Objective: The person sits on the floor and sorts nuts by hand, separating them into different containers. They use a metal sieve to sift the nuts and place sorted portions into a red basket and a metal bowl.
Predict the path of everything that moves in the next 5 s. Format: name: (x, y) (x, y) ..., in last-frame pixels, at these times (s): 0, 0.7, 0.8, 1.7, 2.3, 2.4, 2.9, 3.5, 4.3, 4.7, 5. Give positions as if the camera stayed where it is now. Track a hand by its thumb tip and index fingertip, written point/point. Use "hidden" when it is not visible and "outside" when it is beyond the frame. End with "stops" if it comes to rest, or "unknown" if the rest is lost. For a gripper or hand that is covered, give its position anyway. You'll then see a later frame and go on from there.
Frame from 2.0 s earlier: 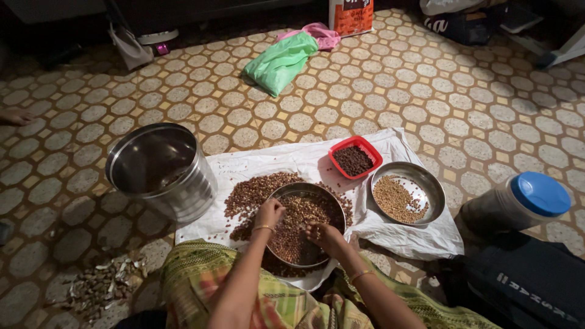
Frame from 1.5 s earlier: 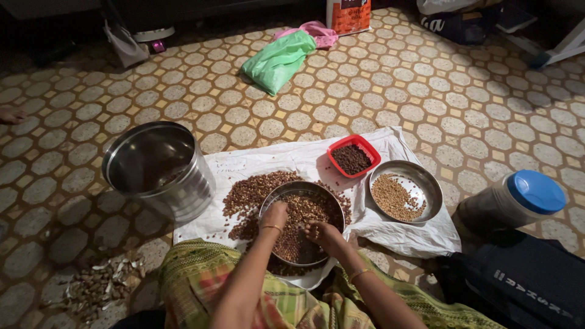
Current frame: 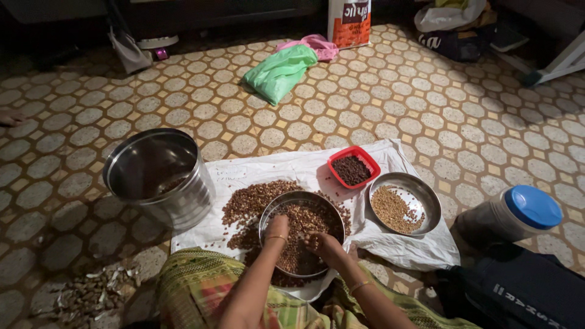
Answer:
left hand: (286, 227)/(284, 226) (283, 218)/(284, 220) (291, 223)/(291, 223) outside (307, 53)/(305, 52) (307, 149)/(304, 152) (279, 219)/(278, 222) (286, 227)/(285, 229) (291, 233)/(293, 233) (306, 236)/(304, 233) (289, 237)/(288, 235)

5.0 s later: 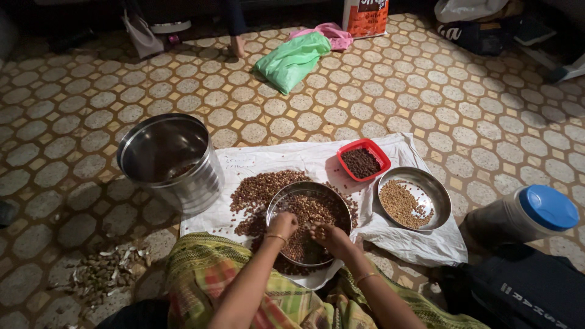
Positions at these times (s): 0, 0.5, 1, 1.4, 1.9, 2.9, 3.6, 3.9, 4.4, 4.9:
left hand: (296, 225)/(295, 223) (290, 210)/(289, 208) (289, 206)/(287, 209) (279, 206)/(280, 209) (284, 201)/(283, 203) (311, 223)/(310, 218) (280, 215)/(280, 219) (282, 211)/(280, 211) (282, 216)/(282, 216) (308, 216)/(307, 216)

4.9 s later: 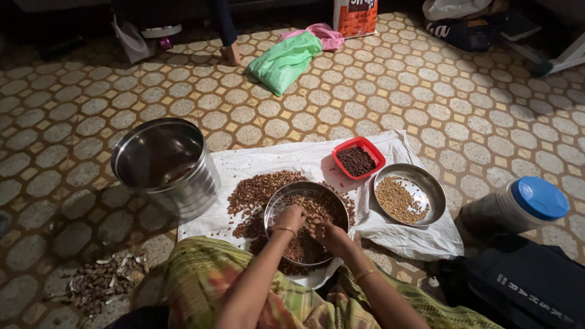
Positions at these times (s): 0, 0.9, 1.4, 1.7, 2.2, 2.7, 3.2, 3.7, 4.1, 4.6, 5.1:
left hand: (306, 216)/(304, 216) (305, 209)/(307, 205) (279, 205)/(283, 204) (279, 205)/(279, 208) (281, 203)/(281, 203) (288, 214)/(285, 214) (290, 204)/(290, 206) (292, 201)/(292, 202) (292, 208)/(292, 208) (302, 208)/(302, 206) (285, 211)/(285, 212)

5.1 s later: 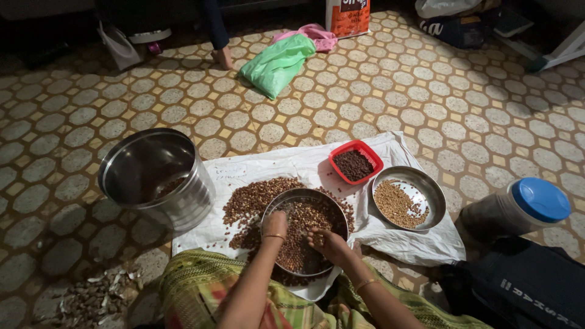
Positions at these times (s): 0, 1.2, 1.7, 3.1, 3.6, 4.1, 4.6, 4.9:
left hand: (282, 220)/(282, 221) (284, 225)/(283, 224) (301, 224)/(298, 223) (311, 233)/(309, 232) (276, 212)/(275, 214) (277, 209)/(277, 210) (275, 217)/(274, 220) (275, 220)/(275, 224)

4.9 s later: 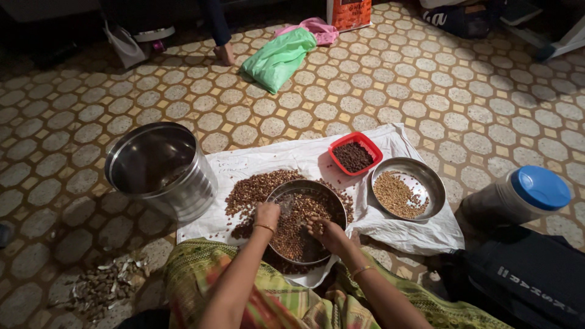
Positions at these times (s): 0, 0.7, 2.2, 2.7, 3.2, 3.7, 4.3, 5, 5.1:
left hand: (274, 209)/(274, 213) (276, 210)/(274, 215) (277, 206)/(277, 209) (294, 213)/(303, 209) (282, 219)/(279, 217) (276, 209)/(277, 212) (278, 207)/(277, 208) (286, 214)/(285, 210) (299, 219)/(297, 214)

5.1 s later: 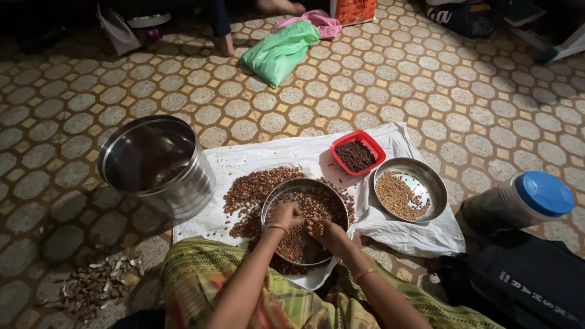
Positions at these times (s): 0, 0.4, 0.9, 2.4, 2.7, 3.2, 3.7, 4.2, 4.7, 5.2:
handful of light brown nuts: (317, 228) (318, 229) (318, 229) (318, 227) (318, 226) (318, 226) (318, 228) (319, 225) (354, 208) hidden
left hand: (300, 220)/(298, 214) (289, 213)/(287, 213) (289, 216)/(285, 214) (315, 223)/(313, 219) (298, 220)/(306, 210) (292, 221)/(294, 215) (293, 216)/(292, 215) (303, 220)/(305, 218) (279, 201)/(278, 199) (268, 218)/(263, 219)
right hand: (320, 219)/(313, 219) (320, 220)/(312, 220) (319, 220)/(313, 220) (317, 216)/(312, 216) (320, 216)/(312, 214) (320, 218)/(313, 217) (319, 218)/(314, 217) (322, 216)/(313, 216) (355, 195)/(350, 194) (431, 187)/(420, 197)

